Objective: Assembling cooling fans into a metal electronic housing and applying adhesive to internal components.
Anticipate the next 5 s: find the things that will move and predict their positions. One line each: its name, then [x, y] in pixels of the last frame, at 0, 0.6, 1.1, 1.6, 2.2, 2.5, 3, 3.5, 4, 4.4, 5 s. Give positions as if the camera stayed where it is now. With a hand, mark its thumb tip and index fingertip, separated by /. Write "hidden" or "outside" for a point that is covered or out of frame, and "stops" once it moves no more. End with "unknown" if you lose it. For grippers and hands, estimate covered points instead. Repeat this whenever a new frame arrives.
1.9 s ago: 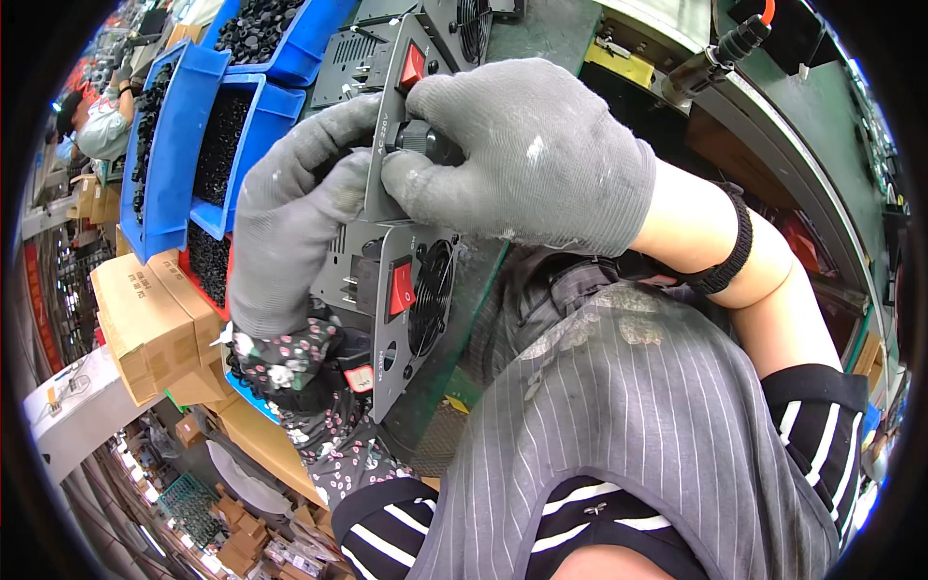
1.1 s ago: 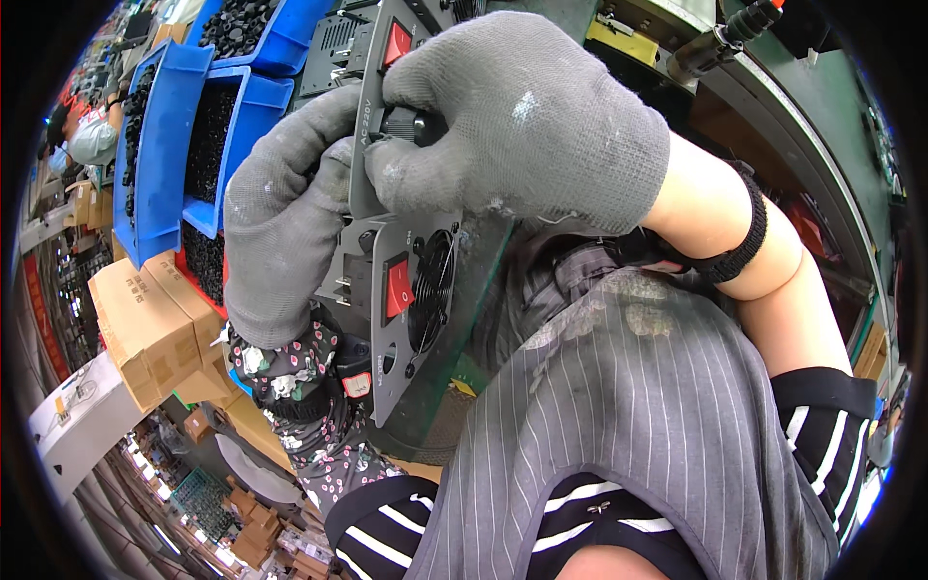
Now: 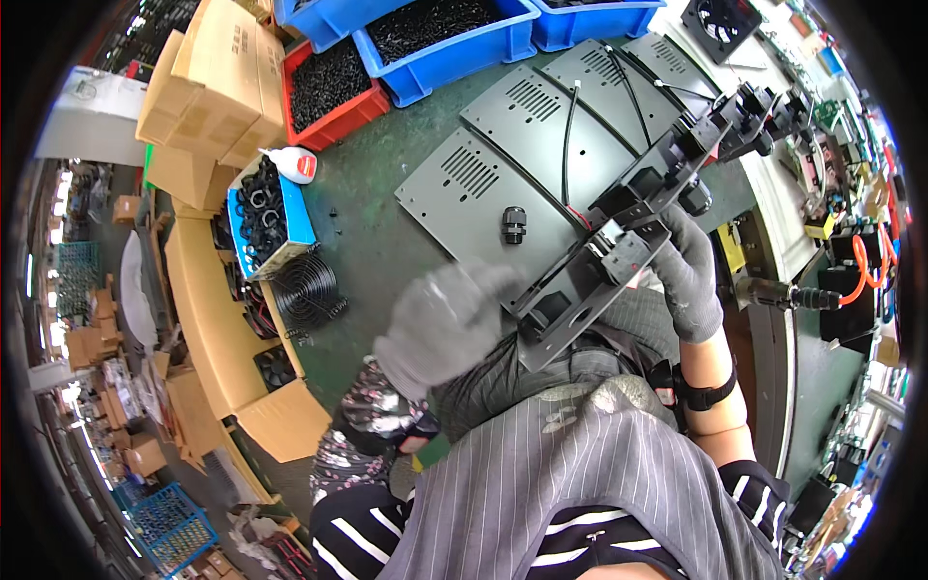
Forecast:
grey metal fan panel with red switch: [534, 239] [534, 239] [534, 239] [534, 239] [534, 239] [534, 239] [533, 230] [529, 220] [534, 230] [533, 234] [543, 233]
black plastic cable gland: [513, 225] [654, 228] [765, 240] [727, 257] [601, 303] [601, 305] [608, 318] [614, 322] [611, 318] [610, 318] [602, 318]
black plastic lock nut: hidden hidden hidden hidden [505, 237] [566, 285] [575, 293] [581, 290] [580, 302] [581, 299] [582, 294]
left hand: [502, 302]/[515, 253] [598, 280]/[613, 171] [290, 195]/[286, 187] [267, 187]/[261, 186] [514, 274]/[508, 247] [544, 314]/[561, 291] [559, 322]/[575, 296] [569, 314]/[579, 286] [515, 319]/[569, 303] [510, 330]/[562, 331] [573, 313]/[589, 270]
right hand: [649, 229]/[639, 238] [643, 322]/[683, 242] [736, 289]/[756, 185] [720, 299]/[732, 225] [581, 340]/[621, 306] [571, 336]/[609, 317] [582, 336]/[615, 312] [568, 337]/[601, 302] [592, 325]/[589, 315] [587, 327]/[587, 319] [573, 344]/[612, 300]

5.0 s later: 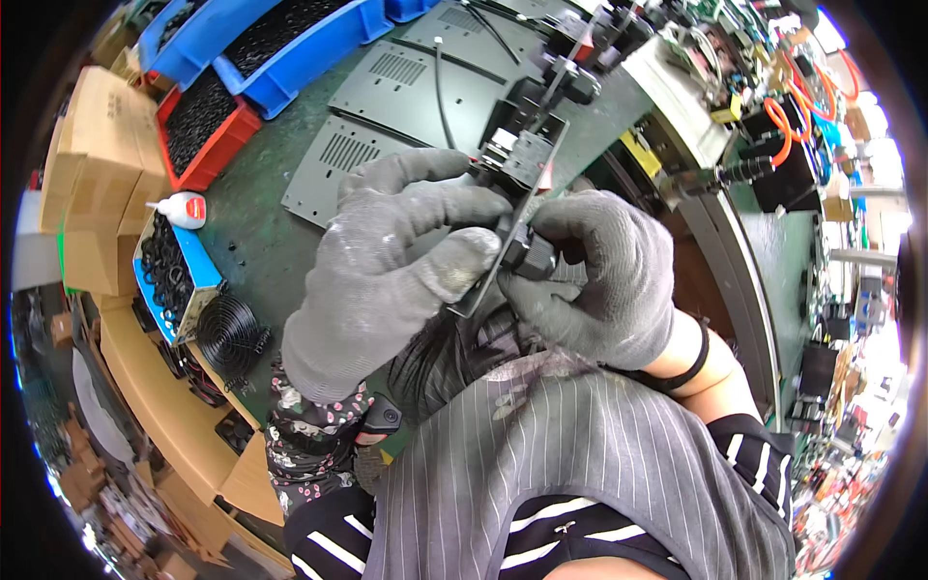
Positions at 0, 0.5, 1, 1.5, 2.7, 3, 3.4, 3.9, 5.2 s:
grey metal fan panel with red switch: [435, 181] [443, 199] [437, 198] [436, 199] [462, 203] [461, 206] [460, 199] [407, 195] [407, 195]
black plastic cable gland: [532, 255] [521, 249] [514, 245] [494, 254] [503, 244] [499, 243] [502, 233] [502, 279] [502, 279]
black plastic lock nut: [500, 235] [455, 225] [440, 228] hidden [432, 226] [421, 223] [416, 238] [410, 257] [410, 257]
white glue bottle with red label: [183, 210] [183, 210] [183, 210] [183, 210] [183, 210] [183, 210] [183, 210] [183, 210] [237, 310]
left hand: [493, 246]/[496, 201] [458, 240]/[464, 188] [451, 250]/[459, 197] [460, 251]/[466, 195] [445, 252]/[456, 187] [447, 248]/[454, 180] [434, 236]/[439, 170] [206, 300]/[185, 263] [240, 333]/[210, 279]
right hand: [508, 286]/[533, 223] [503, 280]/[540, 232] [501, 273]/[527, 249] [478, 270]/[531, 235] [452, 287]/[506, 234] [447, 277]/[496, 242] [458, 267]/[496, 255] [545, 204]/[543, 203] [566, 148]/[563, 154]

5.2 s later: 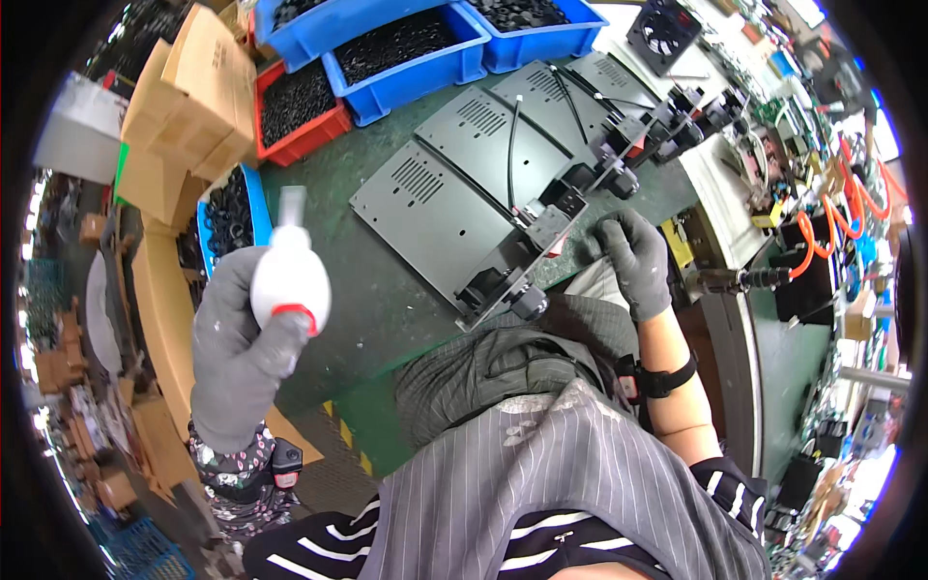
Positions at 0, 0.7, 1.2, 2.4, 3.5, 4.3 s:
white glue bottle with red label: [290, 283] [461, 308] [458, 294] [555, 144] [638, 120] hidden
left hand: [294, 302]/[280, 250] [394, 324]/[418, 269] [396, 288]/[422, 242] [531, 126]/[539, 102] [624, 97]/[617, 78] [699, 91]/[689, 89]
right hand: [606, 227]/[603, 231] [609, 236]/[607, 236] [609, 233]/[607, 233] [585, 251]/[598, 237] [576, 259]/[591, 246] [570, 264]/[586, 251]

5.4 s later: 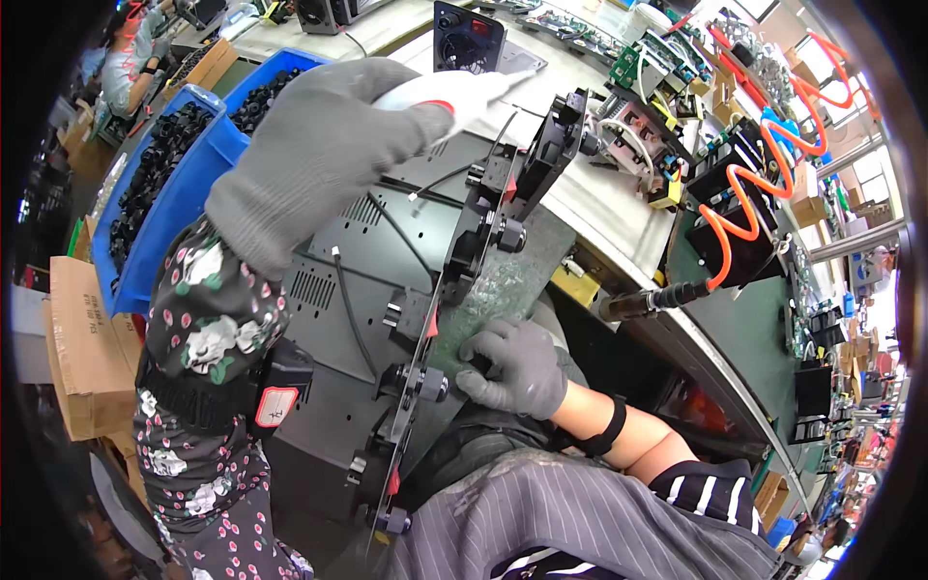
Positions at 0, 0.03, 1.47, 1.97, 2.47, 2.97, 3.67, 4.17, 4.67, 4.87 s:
grey metal fan panel with red switch: [341, 471] [341, 471] [341, 471] [341, 471] [341, 471] [341, 471] [341, 471] [341, 466] [312, 496] [307, 492]
grey metal fan panel with red switch: [370, 341] [370, 341] [370, 341] [370, 341] [370, 341] [370, 341] [370, 341] [332, 341] [323, 468] [318, 448]
black plastic cable gland: [393, 521] [393, 521] [393, 521] [393, 521] [393, 521] [393, 521] [393, 521] outside [269, 537] [182, 465]
white glue bottle with red label: [442, 101] [432, 103] [506, 119] [125, 339] [162, 415] [187, 417] [180, 435] stops
left hand: [450, 122]/[431, 105] [430, 126]/[415, 108] [498, 131]/[470, 95] [126, 350]/[120, 322] [169, 417]/[157, 417] [193, 413]/[175, 414] [300, 531]/[259, 486] [360, 513]/[341, 485] [279, 461]/[228, 427] [217, 437]/[160, 405]
right hand: [462, 385]/[475, 358] [459, 385]/[472, 358] [451, 403]/[461, 375] [466, 376]/[479, 351] [465, 370]/[478, 351] [470, 373]/[479, 353] [481, 326]/[423, 305] [377, 352]/[318, 321] outside/[297, 529] [388, 554]/[306, 525]

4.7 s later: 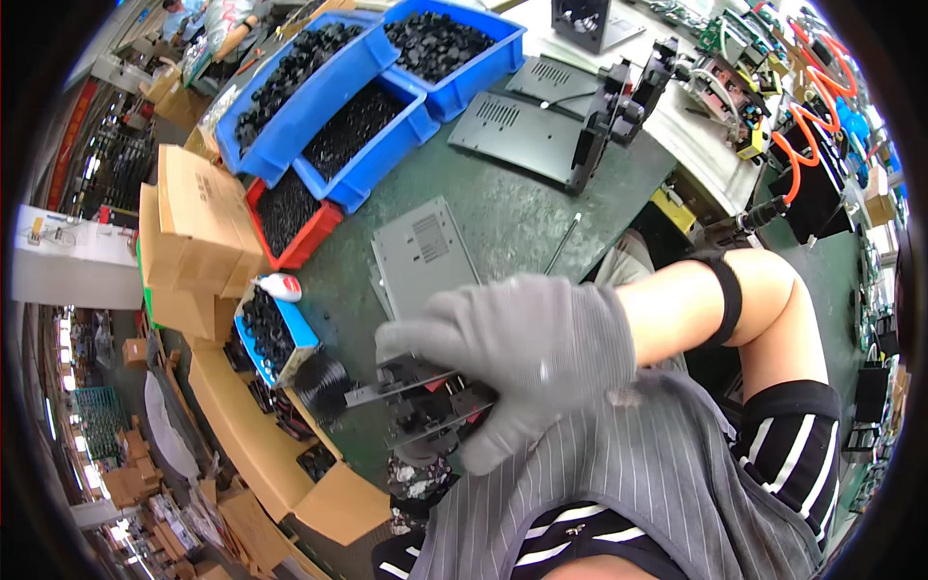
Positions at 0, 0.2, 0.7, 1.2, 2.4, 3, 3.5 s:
grey metal fan panel with red switch: [420, 341] [431, 311] outside outside [580, 14] stops
grey metal fan panel with red switch: [442, 312] [444, 291] hidden outside [604, 5] stops
grey metal fan panel with red switch: [548, 138] [548, 138] [548, 138] [548, 138] [510, 221] [448, 254] [397, 260]
grey metal fan panel with red switch: [597, 94] [597, 94] [597, 94] [597, 94] [610, 107] [472, 272] [420, 280]
black plastic cable gland: [425, 259] [420, 112] outside outside hidden hidden hidden
left hand: [405, 287]/[362, 249] [356, 241]/[310, 199] outside [485, 181]/[444, 135] [525, 304]/[521, 266] [498, 339]/[471, 289] [468, 335]/[440, 300]
right hand: [470, 434]/[411, 336] [493, 393]/[426, 328] unknown

